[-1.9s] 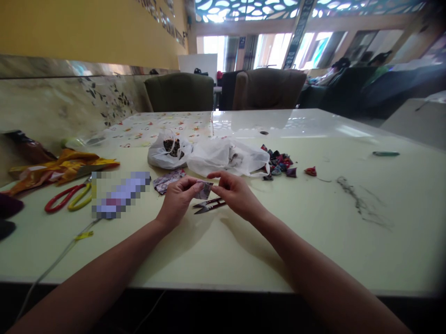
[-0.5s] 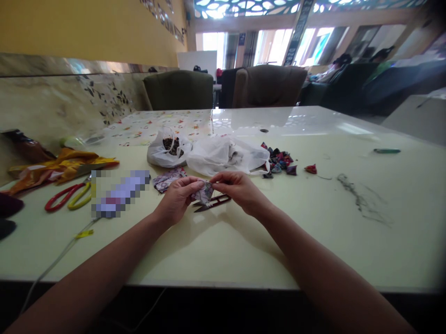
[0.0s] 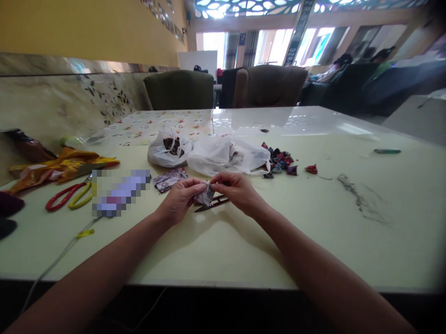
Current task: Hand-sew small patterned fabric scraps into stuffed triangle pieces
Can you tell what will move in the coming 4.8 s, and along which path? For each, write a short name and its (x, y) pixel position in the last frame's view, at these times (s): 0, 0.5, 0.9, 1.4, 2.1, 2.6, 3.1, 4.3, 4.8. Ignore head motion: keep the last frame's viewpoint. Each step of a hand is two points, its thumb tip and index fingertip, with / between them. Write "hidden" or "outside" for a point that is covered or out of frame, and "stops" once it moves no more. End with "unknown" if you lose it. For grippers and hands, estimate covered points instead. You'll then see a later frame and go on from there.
small patterned fabric piece: (205, 194) (206, 197) (205, 193) (196, 186) (203, 189) (205, 194) (200, 187) (205, 193) (192, 184)
sewing needle with thread: (209, 183) (211, 183) (214, 182) (272, 138) (208, 184) (212, 182) (210, 183) (212, 180) (278, 143)
left hand: (208, 185)/(207, 188) (214, 191)/(209, 193) (207, 185)/(204, 188) (198, 178)/(193, 182) (205, 182)/(202, 185) (208, 185)/(202, 188) (201, 179)/(197, 184) (207, 183)/(202, 187) (194, 176)/(191, 178)
right hand: (209, 186)/(210, 188) (211, 186)/(208, 193) (221, 171)/(224, 174) (269, 143)/(271, 145) (207, 185)/(210, 186) (209, 182)/(215, 187) (213, 185)/(213, 191) (217, 181)/(217, 186) (276, 137)/(279, 147)

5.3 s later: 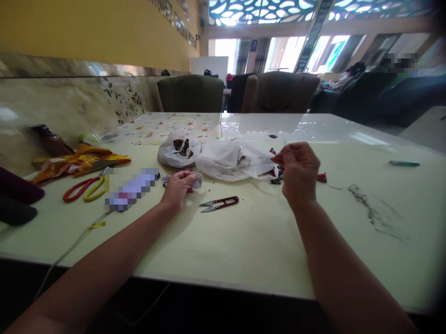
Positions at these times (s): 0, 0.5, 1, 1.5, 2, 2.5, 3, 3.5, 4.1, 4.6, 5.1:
small patterned fabric piece: (195, 181) (210, 187) (211, 188) (211, 188) (212, 192) (212, 192) (212, 193) (212, 195) (213, 198) (208, 188) (203, 186)
sewing needle with thread: (283, 148) (221, 181) (218, 183) (217, 183) (217, 184) (217, 184) (216, 183) (216, 183) (244, 166) (275, 146) (244, 166)
left hand: (200, 174)/(196, 177) (210, 181)/(208, 182) (213, 182)/(211, 183) (213, 182)/(211, 183) (213, 183)/(210, 184) (214, 183)/(211, 184) (212, 182)/(212, 182) (214, 183)/(214, 186) (218, 191)/(214, 193) (208, 181)/(203, 183) (203, 178)/(200, 180)
right hand: (283, 148)/(284, 153) (223, 181)/(223, 187) (222, 184)/(218, 188) (223, 185)/(219, 188) (222, 187)/(214, 186) (223, 186)/(215, 187) (221, 184)/(214, 184) (220, 185)/(215, 186) (218, 187)/(217, 197) (269, 149)/(270, 155) unknown

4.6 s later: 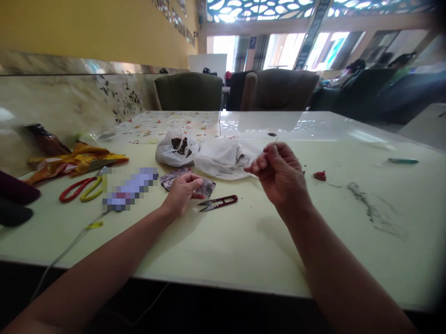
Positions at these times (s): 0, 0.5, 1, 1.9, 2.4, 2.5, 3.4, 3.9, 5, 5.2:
sewing needle with thread: (275, 144) (242, 165) (219, 180) (215, 184) (216, 186) (216, 186) (218, 185) (222, 183) (220, 185) (218, 186)
left hand: (206, 180)/(202, 182) (201, 177)/(198, 180) (210, 180)/(208, 180) (212, 184)/(212, 184) (213, 184)/(212, 186) (213, 184)/(212, 186) (212, 182)/(210, 183) (212, 182)/(209, 183) (211, 185)/(210, 187) (211, 185)/(209, 189)

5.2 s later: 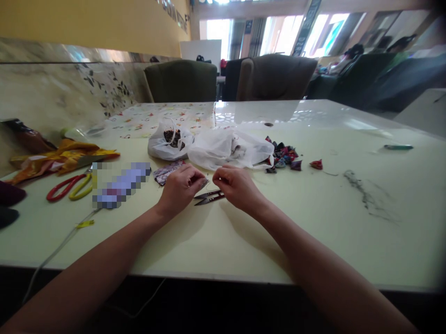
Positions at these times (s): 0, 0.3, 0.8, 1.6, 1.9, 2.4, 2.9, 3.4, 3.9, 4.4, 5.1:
small patterned fabric piece: (201, 183) (200, 183) (200, 183) (203, 181) (202, 182) (201, 184) (199, 185) (200, 188) (204, 190) (203, 188) (186, 175)
sewing needle with thread: (212, 179) (209, 178) (209, 178) (211, 176) (210, 176) (209, 178) (209, 178) (209, 179) (209, 180) (205, 179) (279, 133)
left hand: (204, 178)/(203, 182) (204, 177)/(204, 181) (204, 177)/(203, 182) (207, 175)/(204, 175) (207, 176)/(206, 177) (207, 176)/(205, 179) (206, 178)/(205, 181) (206, 179)/(206, 182) (210, 181)/(209, 182) (212, 182)/(207, 184) (191, 167)/(187, 169)
right hand: (218, 180)/(215, 186) (216, 181)/(208, 180) (215, 181)/(210, 184) (212, 178)/(209, 179) (212, 180)/(209, 180) (214, 181)/(206, 179) (216, 184)/(207, 181) (216, 184)/(209, 181) (212, 181)/(210, 180) (210, 177)/(209, 187) (275, 132)/(274, 137)

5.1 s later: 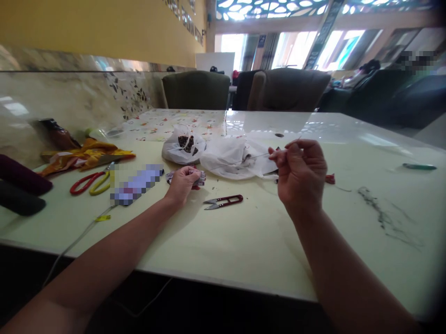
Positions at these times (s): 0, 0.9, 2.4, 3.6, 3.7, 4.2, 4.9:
small patterned fabric piece: (199, 179) (217, 192) (215, 188) (216, 190) stops
sewing needle with thread: (294, 146) (225, 183) (224, 181) (223, 181) (223, 181) (224, 182) (223, 178)
left hand: (204, 171)/(199, 174) (223, 184)/(220, 186) (219, 182)/(218, 182) (220, 183)/(218, 184) stops
right hand: (290, 145)/(289, 149) (223, 182)/(228, 188) (227, 184)/(225, 188) (226, 184)/(222, 188) (225, 184)/(222, 187) (224, 184)/(226, 189) (225, 182)/(225, 184)

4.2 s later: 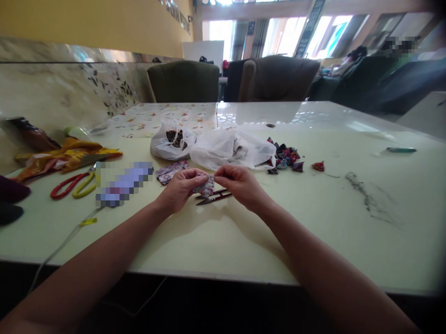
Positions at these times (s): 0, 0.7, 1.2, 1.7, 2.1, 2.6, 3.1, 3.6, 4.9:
small patterned fabric piece: (206, 186) (207, 186) (208, 187) (195, 177) (193, 174) (191, 172) (199, 179) (191, 174) (201, 178)
sewing needle with thread: (213, 176) (212, 172) (237, 158) (272, 140) (275, 135) (274, 139) (207, 181) (268, 140) (217, 174)
left hand: (209, 177)/(208, 179) (212, 177)/(209, 180) (211, 184)/(209, 186) (200, 170)/(196, 173) (197, 168)/(193, 171) (196, 168)/(193, 171) (203, 171)/(201, 175) (195, 167)/(192, 170) (203, 170)/(200, 172)
right hand: (214, 178)/(216, 183) (215, 176)/(214, 178) (214, 177)/(211, 187) (265, 136)/(267, 141) (273, 135)/(275, 140) (276, 139)/(269, 142) (213, 186)/(202, 184) (265, 143)/(265, 144) (215, 180)/(219, 184)

